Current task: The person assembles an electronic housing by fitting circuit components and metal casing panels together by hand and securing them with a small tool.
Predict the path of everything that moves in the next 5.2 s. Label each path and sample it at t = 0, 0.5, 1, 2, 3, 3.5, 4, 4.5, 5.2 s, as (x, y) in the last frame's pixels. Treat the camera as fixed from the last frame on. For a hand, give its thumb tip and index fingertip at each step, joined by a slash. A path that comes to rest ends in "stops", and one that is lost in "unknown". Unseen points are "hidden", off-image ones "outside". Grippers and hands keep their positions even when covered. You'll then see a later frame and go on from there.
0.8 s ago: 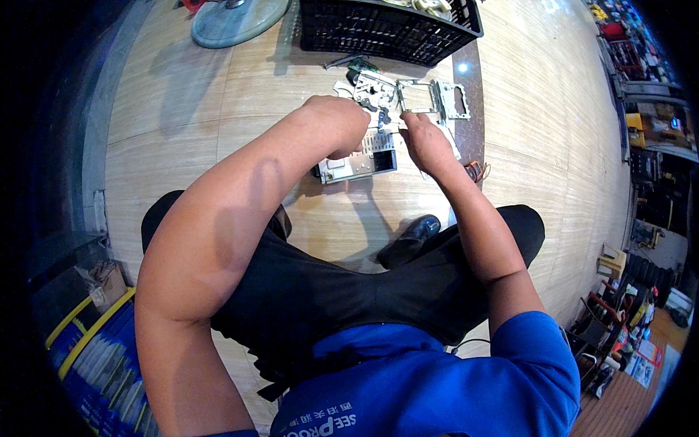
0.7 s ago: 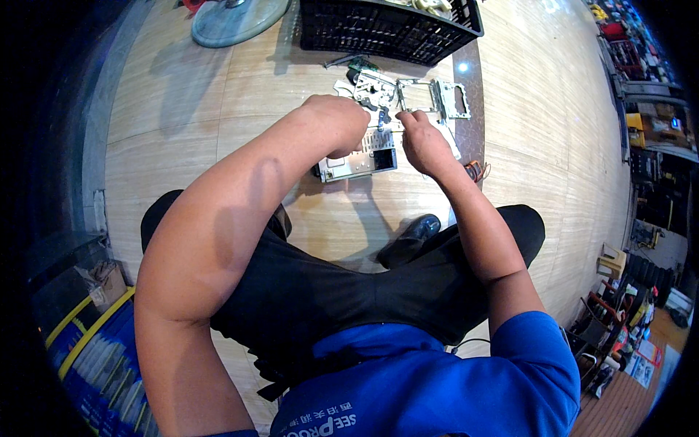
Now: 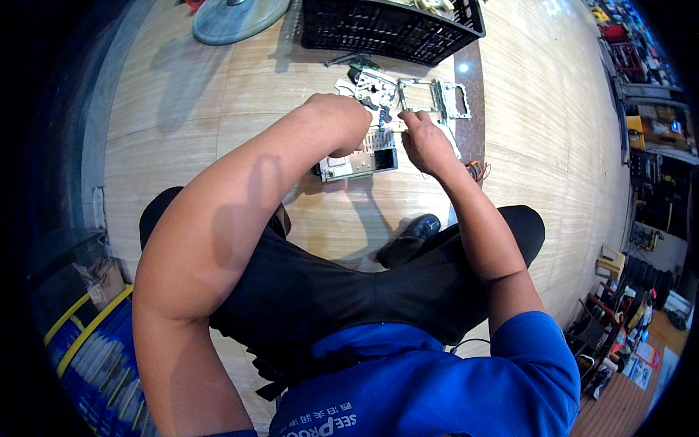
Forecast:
thin screwdriver: (399, 131) (400, 130) (401, 131) (399, 129) (398, 130) (402, 134) (419, 134) hidden hidden
left hand: (351, 149)/(352, 127) (349, 148)/(350, 132) (353, 150)/(353, 128) (313, 202)/(318, 188) (314, 203)/(314, 194) (326, 189)/(325, 172) (331, 164)/(342, 130) (318, 112)/(333, 52) (330, 110)/(352, 56)
right hand: (407, 133)/(404, 119) (405, 132)/(405, 119) (408, 133)/(406, 124) (406, 131)/(407, 126) (407, 130)/(408, 126) (414, 137)/(415, 137) (420, 135)/(423, 136) (390, 148)/(395, 147) (387, 155)/(393, 147)

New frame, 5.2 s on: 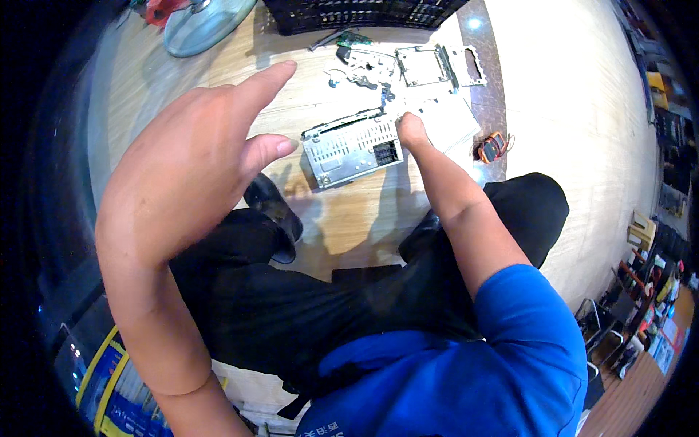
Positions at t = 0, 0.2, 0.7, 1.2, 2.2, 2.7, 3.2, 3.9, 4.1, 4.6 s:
thin screwdriver: hidden hidden hidden hidden hidden hidden (435, 52) (408, 22) (392, 15) (396, 2)
small screw: hidden hidden hidden hidden hidden hidden hidden (353, 51) (338, 34) (355, 14)
left hand: (277, 145)/(291, 60) (280, 147)/(288, 71) (259, 159)/(253, 90) (277, 154)/(272, 92) (273, 162)/(276, 92) (270, 157)/(267, 102) (299, 111)/(290, 71) (344, 39)/(352, 66) (327, 31)/(339, 50) (340, 23)/(339, 39)
right hand: (398, 135)/(403, 125) (402, 127)/(405, 124) (403, 117)/(404, 120) (403, 121)/(408, 122) (394, 124)/(396, 123) (393, 122)/(395, 124) (416, 62)/(416, 68) (356, 59)/(345, 53) (339, 42)/(332, 40) (351, 29)/(349, 22)

